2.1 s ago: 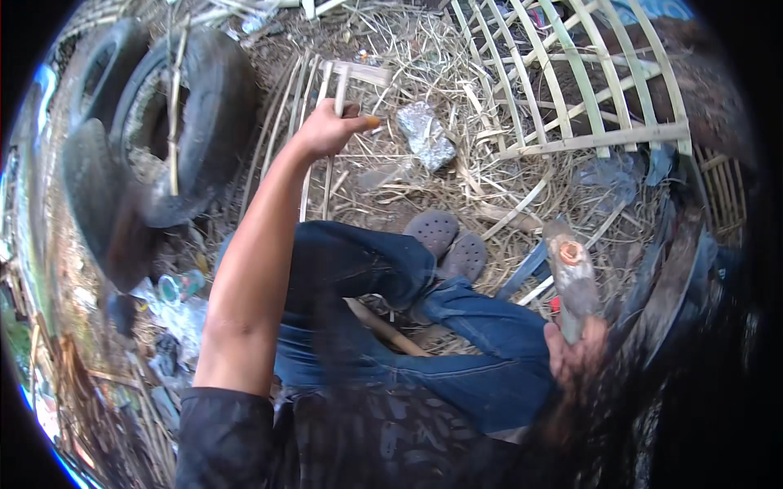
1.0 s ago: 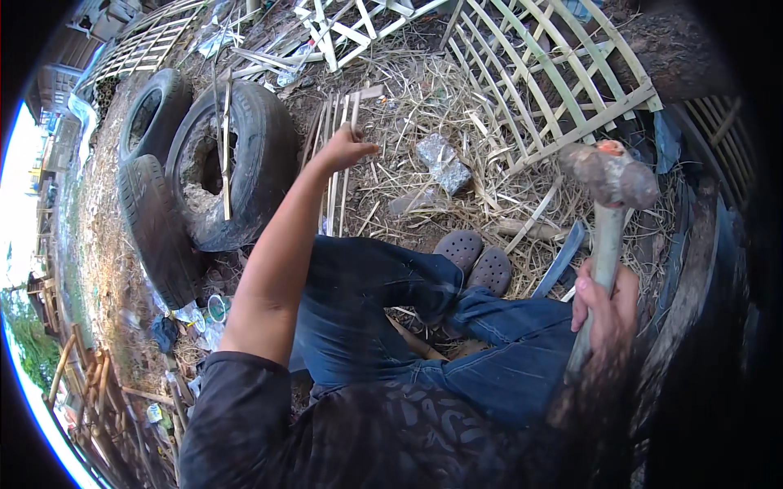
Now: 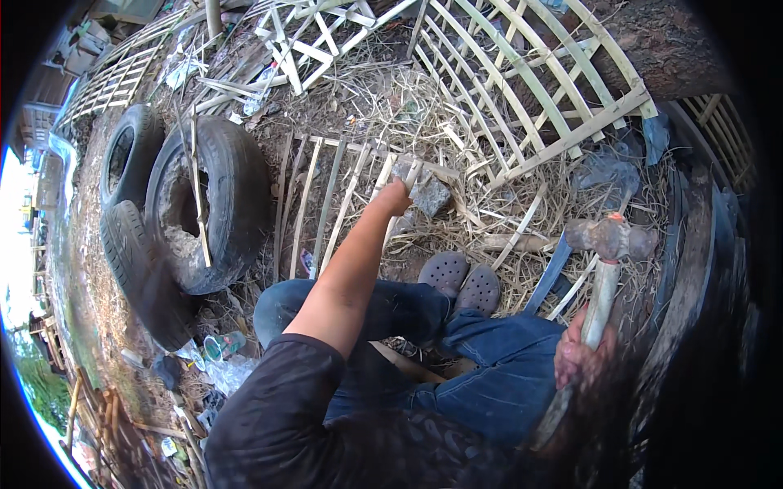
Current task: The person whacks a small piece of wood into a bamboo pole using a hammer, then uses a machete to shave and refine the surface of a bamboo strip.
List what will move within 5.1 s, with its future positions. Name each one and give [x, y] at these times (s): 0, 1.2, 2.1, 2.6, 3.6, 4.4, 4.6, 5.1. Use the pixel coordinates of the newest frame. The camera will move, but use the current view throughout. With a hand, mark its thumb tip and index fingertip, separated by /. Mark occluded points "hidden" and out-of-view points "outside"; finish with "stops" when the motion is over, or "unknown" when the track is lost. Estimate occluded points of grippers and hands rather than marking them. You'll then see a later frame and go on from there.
hammer with pale handle: [603, 291] [601, 288] [628, 295] [580, 357] hidden hidden hidden hidden
left hand: [416, 202]/[402, 187] [410, 220]/[400, 236] [419, 225]/[400, 224] [316, 201]/[307, 175] [252, 283]/[232, 266] [192, 254]/[195, 253] [195, 254]/[198, 252] [196, 263]/[199, 262]
right hand: [569, 347]/[578, 344] [564, 349]/[572, 336] [584, 350]/[593, 344] [580, 345]/[577, 349] [548, 367]/[556, 368] [502, 199]/[506, 180] [360, 154]/[365, 142] [269, 116]/[267, 103]

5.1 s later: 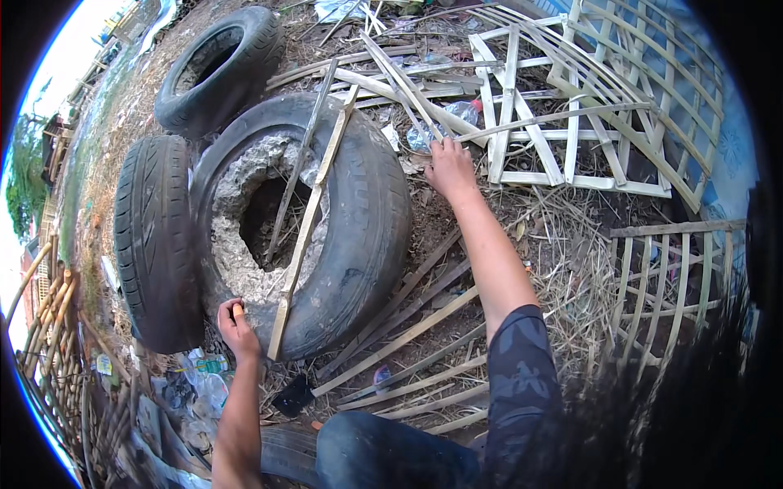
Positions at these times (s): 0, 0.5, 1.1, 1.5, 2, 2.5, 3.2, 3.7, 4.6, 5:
long flat bamboo strip: [422, 94] [422, 94] [422, 94] [422, 94] [422, 94] [422, 94] [434, 88] [466, 45] hidden hidden
left hand: [236, 306]/[240, 304] [238, 309]/[241, 309] [240, 309]/[243, 311] [241, 312]/[244, 314] [240, 316]/[243, 318] [241, 317]/[243, 323] [241, 309]/[244, 315] [245, 309]/[246, 314] outside unknown
right hand: [430, 168]/[436, 147] [451, 137]/[450, 131] [459, 116]/[460, 120] [465, 118]/[478, 98] [460, 107]/[467, 90] [450, 109]/[452, 96] [475, 123]/[474, 118] [531, 35]/[530, 32] unknown

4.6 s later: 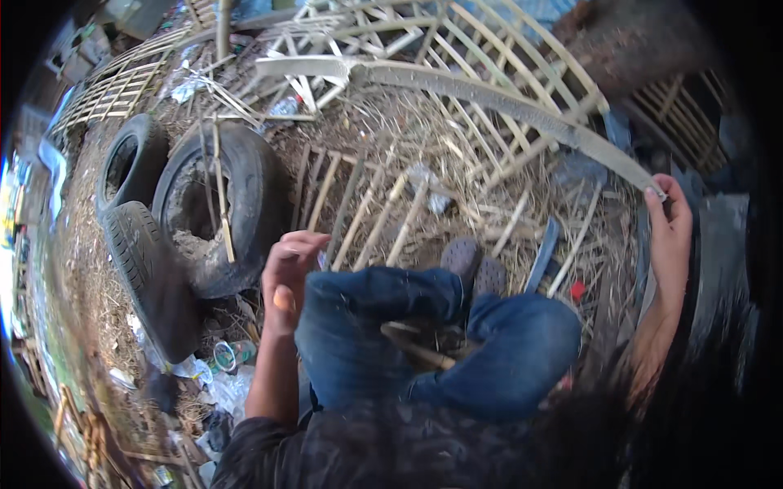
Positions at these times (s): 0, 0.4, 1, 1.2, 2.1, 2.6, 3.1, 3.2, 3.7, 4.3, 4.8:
long flat bamboo strip: [471, 92] [595, 223] [558, 215] [588, 272] [515, 231] [573, 256] [582, 274] [589, 279] [581, 278] [578, 282] [585, 289]
machete with dark handle: [541, 263] [541, 263] [541, 263] [541, 263] [513, 273] [556, 266] [538, 255] [519, 283] [535, 276] [585, 246] [541, 273]
left hand: [261, 295]/[298, 258] outside/[559, 444] [564, 404]/[594, 334] [465, 265]/[497, 175] [444, 360]/[420, 351] [500, 371]/[478, 362] [516, 350]/[483, 360] [522, 351]/[486, 362] [518, 347]/[485, 365] [511, 372]/[484, 364] [527, 369]/[498, 371]
right hand: [632, 183]/[632, 176] [630, 290]/[633, 283] [600, 285]/[602, 279] [588, 272]/[593, 265] [492, 310]/[509, 302] [528, 306]/[518, 316] [558, 348]/[568, 335] [550, 350]/[568, 335] [568, 331]/[592, 324] [593, 324]/[607, 321] [573, 333]/[593, 322]

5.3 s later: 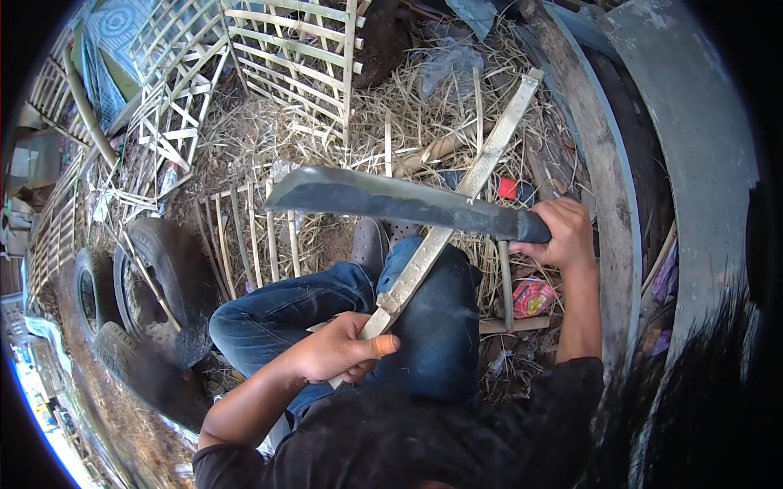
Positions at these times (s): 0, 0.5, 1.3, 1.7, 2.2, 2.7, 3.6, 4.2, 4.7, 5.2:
long flat bamboo strip: [453, 214] [461, 202] [448, 212] [448, 220] [483, 214] [486, 220] [466, 219] [494, 219] [493, 222] [491, 185]
machete with dark handle: [416, 205] [565, 117] [416, 173] [529, 106] [400, 181] [362, 262] [550, 118] [375, 251] [547, 123] [368, 245]
left hand: [395, 341]/[369, 354] [371, 361]/[351, 367] [404, 344]/[378, 363] [374, 361]/[360, 373] [396, 340]/[377, 331] [403, 354]/[378, 324] [381, 366]/[357, 355] [406, 337]/[377, 326] [399, 339]/[372, 326] [398, 326]/[368, 311]
right hand: [511, 249]/[543, 218] [575, 217]/[591, 222] [493, 258]/[530, 234] [555, 211]/[579, 204] [498, 271]/[531, 246] [460, 307]/[504, 274] [577, 219]/[599, 222] [471, 309]/[514, 278] [568, 233]/[595, 239] [470, 294]/[518, 262]

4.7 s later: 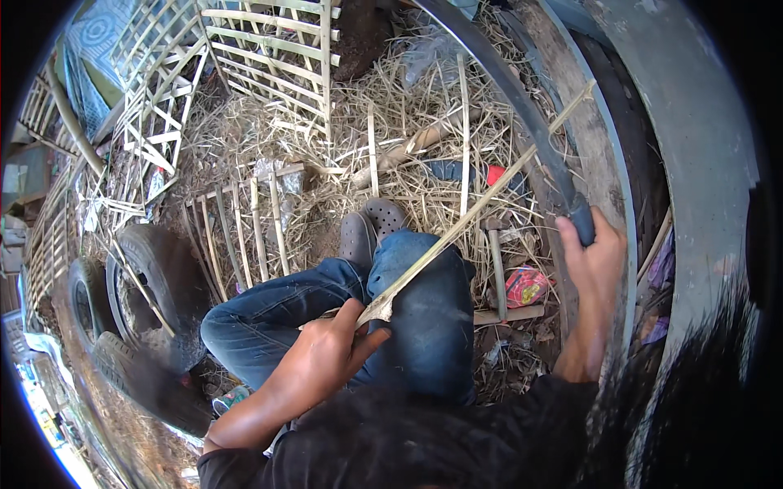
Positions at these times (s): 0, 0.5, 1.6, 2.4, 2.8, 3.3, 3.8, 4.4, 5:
long flat bamboo strip: [471, 214] [467, 177] [412, 203] [440, 214] [405, 206] [401, 199] [402, 201] [423, 211] [447, 219]
machete with dark handle: [524, 110] [343, 246] [485, 94] [383, 188] [471, 95] [415, 125] [470, 86] [479, 58] [494, 51]
left hand: [382, 337]/[354, 326] [380, 325]/[348, 312] [331, 354]/[317, 330] [363, 374]/[337, 365] [333, 381]/[307, 372] [329, 370]/[307, 364] [335, 355]/[321, 350] [355, 380]/[337, 383] [407, 372]/[390, 377]
right hand: [550, 221]/[579, 226] [450, 289]/[498, 254] [530, 182]/[559, 188] [490, 238]/[532, 207] [529, 193]/[563, 180] [505, 199]/[541, 184] [515, 169]/[546, 167] [522, 147]/[555, 149] [489, 139]/[510, 150]

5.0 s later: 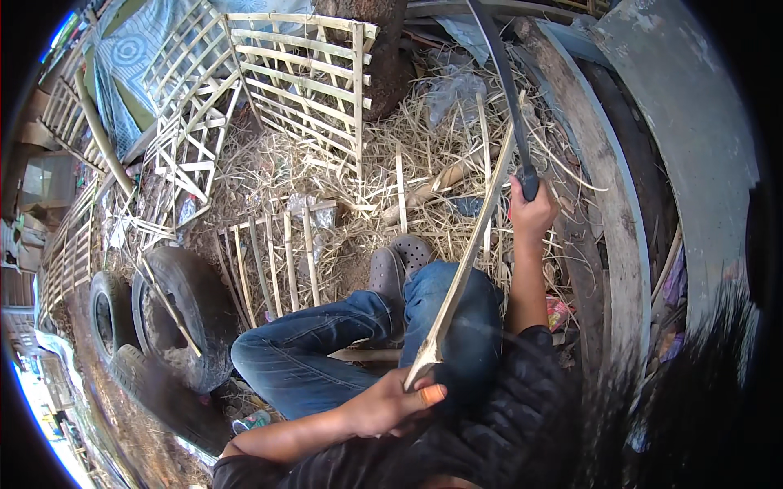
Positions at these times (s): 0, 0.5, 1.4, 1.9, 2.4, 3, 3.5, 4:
long flat bamboo strip: [473, 251] [459, 247] [441, 223] [469, 243] [473, 251] [471, 254] [468, 256] [447, 213]
machete with dark handle: [510, 92] [502, 109] [427, 152] [420, 225] [436, 205] [423, 232] [517, 118] [465, 143]
left hand: [437, 390]/[421, 396] [399, 383]/[396, 382] [350, 374]/[361, 374] [397, 409]/[378, 393] [404, 396]/[382, 390] [400, 395]/[381, 392] [399, 394]/[378, 390] [395, 368]/[384, 357]
right hand: [510, 175]/[529, 185] [519, 204]/[529, 207] [484, 271]/[495, 261] [523, 271]/[528, 253] [523, 264]/[527, 252] [532, 245]/[536, 235] [562, 212]/[565, 207] [531, 230]/[539, 215]

